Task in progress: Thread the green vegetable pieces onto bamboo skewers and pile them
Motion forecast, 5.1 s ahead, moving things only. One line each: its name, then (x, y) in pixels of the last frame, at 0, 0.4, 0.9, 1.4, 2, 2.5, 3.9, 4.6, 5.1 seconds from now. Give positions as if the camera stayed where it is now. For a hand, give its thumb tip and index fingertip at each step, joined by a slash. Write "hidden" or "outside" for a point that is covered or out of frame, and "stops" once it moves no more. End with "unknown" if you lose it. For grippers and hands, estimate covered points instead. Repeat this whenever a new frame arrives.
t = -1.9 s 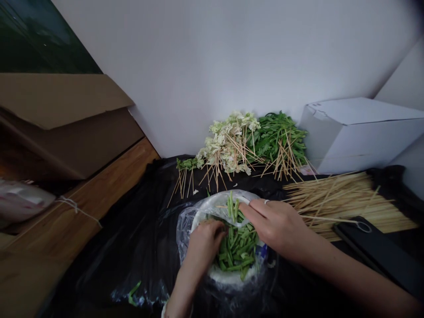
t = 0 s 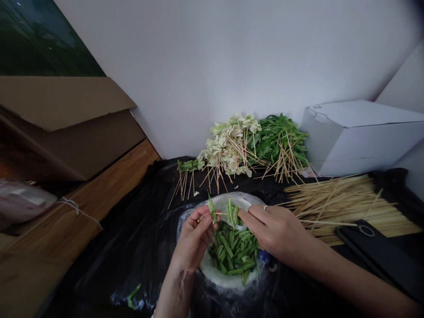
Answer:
green vegetable piece: (213, 210) (214, 213) (218, 217) (226, 210) (225, 212) (226, 208) (222, 217) (225, 210) (224, 211)
green vegetable piece: hidden hidden hidden hidden hidden (216, 219) (217, 217) (221, 211) (219, 212)
left hand: (214, 216)/(212, 209) (215, 218)/(213, 211) (220, 223)/(217, 214) (223, 228)/(225, 222) (226, 248)/(235, 247) (220, 223)/(220, 218) (220, 220)/(218, 213) (227, 237)/(229, 233) (225, 237)/(229, 234)
right hand: (254, 220)/(238, 213) (253, 220)/(239, 214) (252, 222)/(242, 223) (255, 217)/(242, 211) (253, 218)/(240, 212) (257, 216)/(243, 209) (249, 223)/(238, 217) (255, 217)/(242, 210) (254, 218)/(242, 214)

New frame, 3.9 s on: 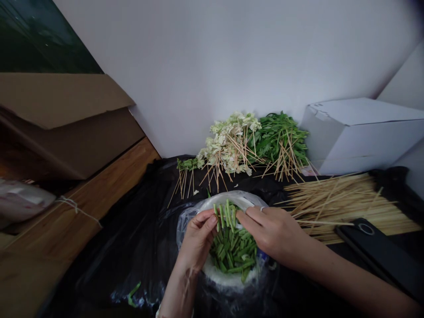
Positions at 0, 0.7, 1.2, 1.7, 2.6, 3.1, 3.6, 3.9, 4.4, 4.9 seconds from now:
bamboo skewer with green pieces: (231, 215) (232, 209) (231, 211) (233, 210) (229, 214) (230, 213) (229, 216) (229, 216) (216, 209) (199, 203)
green vegetable piece: (221, 216) (224, 209) (223, 210) (225, 210) (222, 215) (222, 214) (222, 217) (221, 218) (200, 203) (178, 198)
green vegetable piece: (216, 216) (220, 210) (219, 211) (220, 210) (217, 216) (218, 215) (218, 218) (218, 218) (196, 202) (174, 197)
green vegetable piece: hidden hidden hidden hidden (211, 210) (211, 210) (213, 212) (215, 214) (192, 202) (172, 195)
left hand: (219, 219)/(218, 212) (227, 235)/(228, 231) (224, 236)/(228, 232) (227, 240)/(232, 234) (216, 219)/(213, 210) (215, 221)/(211, 211) (215, 221)/(213, 214) (217, 223)/(215, 216) (199, 210)/(197, 207) (225, 217)/(229, 209)

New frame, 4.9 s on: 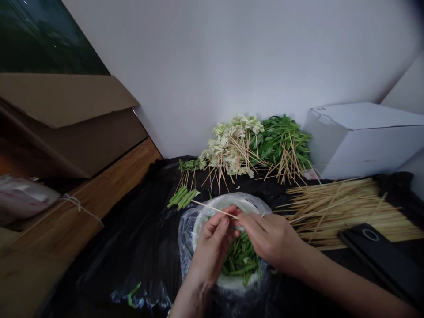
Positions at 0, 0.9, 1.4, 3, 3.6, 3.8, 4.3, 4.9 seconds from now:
bamboo skewer: hidden (269, 220) (269, 220) (269, 220) (269, 220) (269, 220) (269, 220) (280, 230)
bunch of green vegetable skewers: (188, 174) (188, 174) (188, 174) hidden (188, 162) stops
right hand: (247, 226)/(239, 220) (260, 204)/(253, 194) (272, 192)/(269, 183) (267, 194)/(263, 186) (267, 192)/(261, 187) (271, 189)/(266, 185) (293, 199)/(288, 202) (284, 223)/(277, 224)

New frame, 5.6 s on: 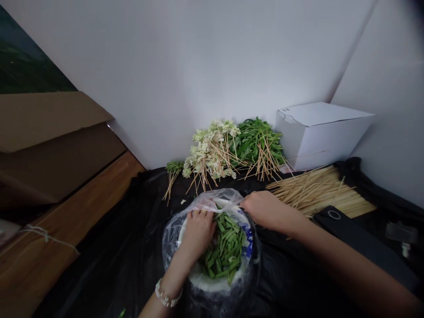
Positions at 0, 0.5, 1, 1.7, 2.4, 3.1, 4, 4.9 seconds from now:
bamboo skewer: (237, 208) (239, 215) (232, 237) (208, 231) (204, 239) (209, 240) (211, 243) (203, 247)
green vegetable piece: hidden hidden hidden (195, 232) (193, 232) (214, 229) stops
green vegetable piece: hidden hidden hidden hidden hidden hidden (210, 239) (190, 235)
left hand: (213, 221)/(217, 207) (208, 241)/(215, 239) (206, 239)/(212, 237) (195, 236)/(197, 229) (194, 236)/(195, 227) (214, 242)/(215, 236) (210, 246)/(211, 234) (194, 242)/(190, 227)
right hand: (246, 209)/(247, 214) (247, 213)/(246, 219) (251, 223)/(246, 232) (239, 225)/(222, 224) (243, 229)/(222, 227) (238, 234)/(226, 239) (244, 231)/(229, 236) (244, 233)/(230, 239)

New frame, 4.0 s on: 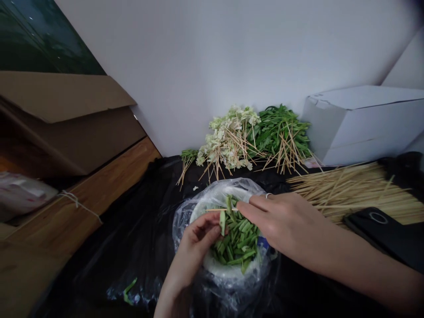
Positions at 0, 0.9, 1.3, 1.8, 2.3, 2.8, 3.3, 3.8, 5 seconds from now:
bamboo skewer: (232, 209) (224, 213) (225, 216) (227, 220) (226, 211) (229, 206) (223, 209) (223, 212) (228, 209)
green vegetable piece: (230, 206) (228, 208) (227, 213) (226, 217) (229, 207) stops
green vegetable piece: (223, 222) (202, 214) (210, 218) (221, 220) (224, 210) (226, 206) (225, 209) (224, 212) (224, 209)
green vegetable piece: hidden hidden hidden hidden hidden (219, 215) (201, 207) (205, 210) (220, 208)
left hand: (223, 228)/(224, 216) (206, 222)/(202, 206) (209, 223)/(210, 209) (219, 227)/(219, 217) (221, 229)/(222, 228) (217, 225)/(218, 215) (205, 218)/(204, 209) (208, 220)/(205, 211) (224, 233)/(231, 228)
right hand: (262, 215)/(245, 218) (262, 219)/(246, 222) (259, 220)/(243, 225) (253, 221)/(243, 229) (261, 214)/(247, 220) (264, 210)/(249, 215) (260, 212)/(243, 214) (257, 215)/(240, 216) (261, 212)/(247, 216)

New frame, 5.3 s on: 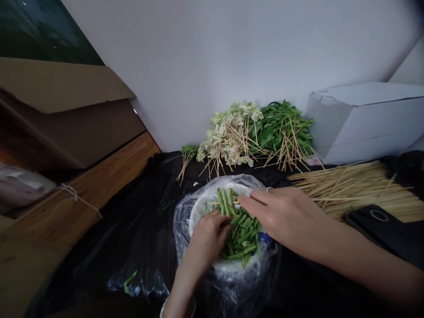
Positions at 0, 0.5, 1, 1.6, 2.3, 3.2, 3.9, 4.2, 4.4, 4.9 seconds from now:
green vegetable piece: hidden (204, 205) (203, 208) (205, 209) (208, 210) (218, 206) (218, 205) (216, 207) (215, 209) (216, 211)
left hand: (228, 227)/(234, 223) (207, 213)/(206, 208) (204, 214)/(203, 207) (205, 213)/(204, 208) (208, 216)/(207, 211) (227, 226)/(232, 220) (226, 220)/(227, 216) (203, 215)/(203, 206) stops
right hand: (264, 207)/(249, 210) (264, 207)/(245, 208) (261, 209)/(242, 211) (262, 211)/(242, 211) (260, 213)/(243, 215) (266, 206)/(251, 211) (267, 206)/(251, 211) (263, 209)/(242, 207) (262, 211)/(240, 209) (261, 212)/(241, 212)

